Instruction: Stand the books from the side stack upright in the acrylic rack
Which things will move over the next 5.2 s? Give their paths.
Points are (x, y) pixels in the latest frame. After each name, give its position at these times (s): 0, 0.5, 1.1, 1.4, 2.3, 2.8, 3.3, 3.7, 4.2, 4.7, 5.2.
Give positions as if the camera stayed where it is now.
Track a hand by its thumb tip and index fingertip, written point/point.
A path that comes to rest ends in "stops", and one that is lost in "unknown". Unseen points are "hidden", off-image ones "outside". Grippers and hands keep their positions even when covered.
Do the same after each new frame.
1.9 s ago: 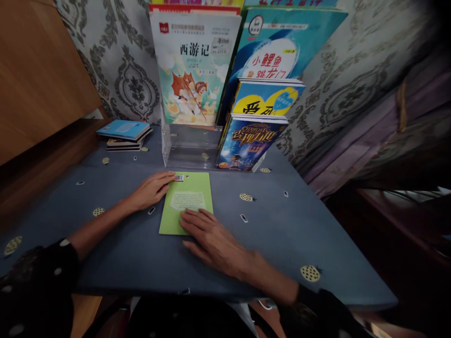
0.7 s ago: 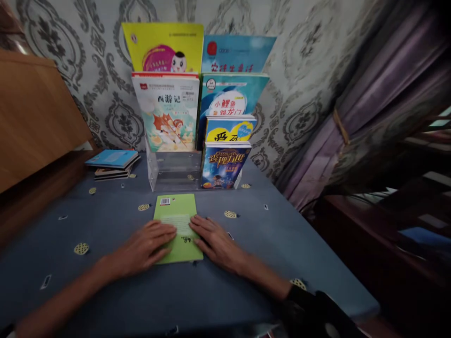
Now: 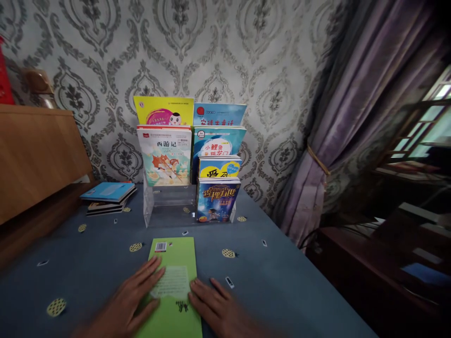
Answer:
green book with boy playing guitar on cover: (171, 287) (171, 285) (170, 280) (178, 293) (181, 289) stops

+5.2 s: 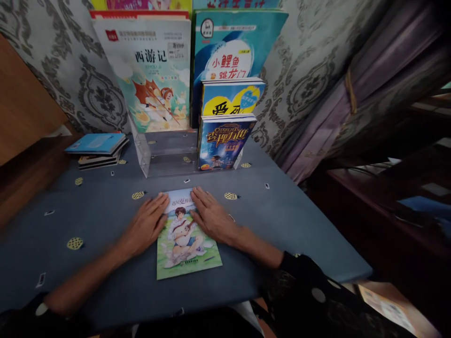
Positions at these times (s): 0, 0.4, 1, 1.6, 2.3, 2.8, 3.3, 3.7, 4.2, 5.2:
green book with boy playing guitar on cover: (185, 231) (184, 231) (186, 236) (167, 181) (153, 106) (158, 121) (159, 122) (158, 119) (159, 121) (159, 123)
left hand: (167, 216)/(173, 199) (170, 239)/(172, 214) (170, 222)/(175, 210) (146, 175)/(159, 163) (127, 108)/(128, 102) (131, 121)/(130, 111) (132, 123)/(126, 104) (128, 113)/(129, 110) (126, 110)/(131, 124) (107, 149)/(105, 149)
right hand: (190, 212)/(188, 194) (194, 243)/(190, 219) (205, 245)/(201, 218) (197, 178)/(191, 170) (180, 108)/(175, 105) (177, 120)/(174, 99) (175, 124)/(175, 103) (176, 120)/(174, 101) (174, 123)/(175, 95) (170, 114)/(172, 95)

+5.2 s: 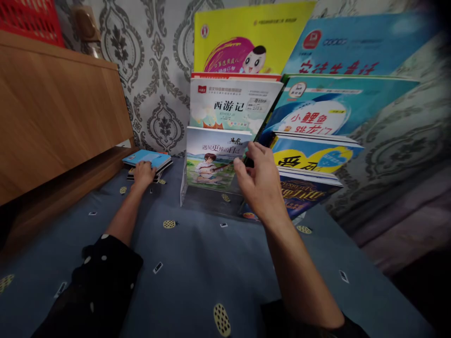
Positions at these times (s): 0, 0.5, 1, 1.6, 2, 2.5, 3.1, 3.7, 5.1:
blue book with girl on cover: (147, 159) (147, 159) (147, 160) (147, 168) (142, 195) (146, 233) (152, 246) (190, 288) (191, 291)
left hand: (154, 166)/(152, 165) (156, 167)/(152, 168) (143, 175)/(144, 168) (136, 187)/(145, 176) (122, 218)/(138, 206) (128, 238)/(133, 210) (148, 252)/(156, 224) (178, 273)/(184, 239) (211, 252)/(221, 239)
right hand: (234, 159)/(239, 139) (236, 156)/(243, 135) (243, 153)/(250, 130) (264, 145)/(278, 101) (199, 189)/(193, 161) (200, 271)/(187, 253) (205, 277)/(195, 257) (225, 282)/(218, 260) (218, 262)/(215, 243)

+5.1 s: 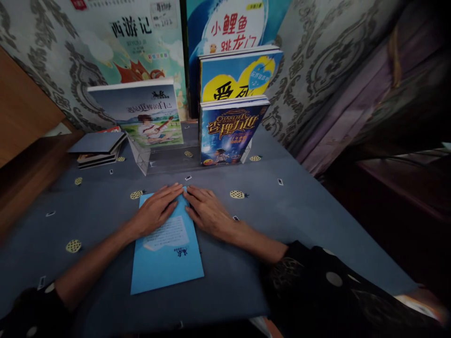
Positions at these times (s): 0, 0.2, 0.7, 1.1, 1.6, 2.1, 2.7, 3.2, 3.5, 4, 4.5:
blue book with girl on cover: (166, 237) (166, 238) (180, 233) stops
left hand: (176, 203)/(184, 190) (155, 207)/(159, 192) (166, 204)/(168, 190) (189, 195)/(194, 182) (193, 195)/(200, 185) (196, 205)/(205, 196) (200, 226)/(212, 215) (208, 261)/(223, 247) (205, 278)/(224, 262) (180, 281)/(202, 264) (152, 222)/(158, 203)
right hand: (185, 208)/(181, 195) (185, 208)/(181, 195) (193, 201)/(187, 189) (195, 199)/(189, 187) (199, 205)/(190, 193) (204, 216)/(195, 202) (214, 238)/(201, 222) (232, 272)/(211, 253) (240, 285)/(216, 266) (238, 279)/(214, 264) (214, 267)/(199, 247)

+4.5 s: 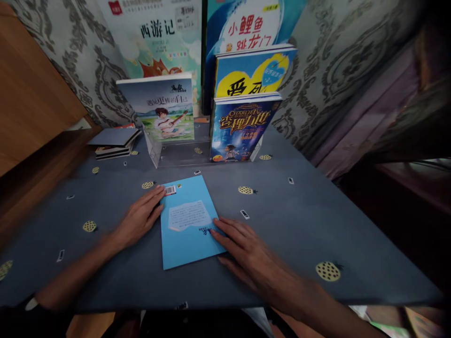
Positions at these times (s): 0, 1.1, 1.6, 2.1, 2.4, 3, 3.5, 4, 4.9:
left hand: (162, 208)/(168, 192) (198, 276)/(221, 266) (213, 270)/(229, 257) (163, 212)/(166, 193) (172, 202)/(175, 188) (194, 191)/(201, 181) (201, 195)/(209, 185) (209, 235)/(226, 221) (179, 271)/(184, 226)
right hand: (221, 254)/(207, 234) (233, 251)/(217, 244) (235, 248)/(218, 241) (207, 231)/(200, 219) (197, 214)/(193, 200) (198, 211)/(193, 197) (205, 208)/(198, 197) (228, 254)/(212, 233) (211, 268)/(203, 222)

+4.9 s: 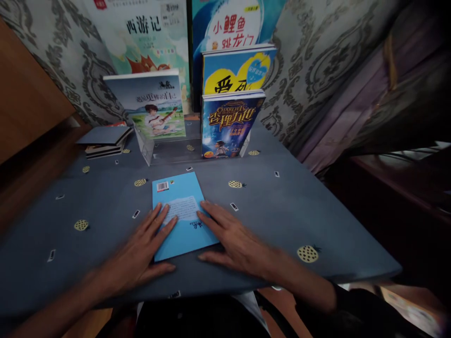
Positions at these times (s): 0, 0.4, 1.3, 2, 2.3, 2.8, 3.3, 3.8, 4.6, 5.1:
blue book with girl on cover: (182, 212) (185, 263) (192, 203) stops
right hand: (203, 257)/(195, 215) (227, 308)/(208, 291) (215, 204)/(208, 195) (210, 201)/(203, 190) (209, 201)/(202, 190) (209, 202)/(203, 190) (212, 201)/(204, 194) (221, 216)/(207, 208) (237, 254)/(214, 243) (225, 250)/(205, 239)

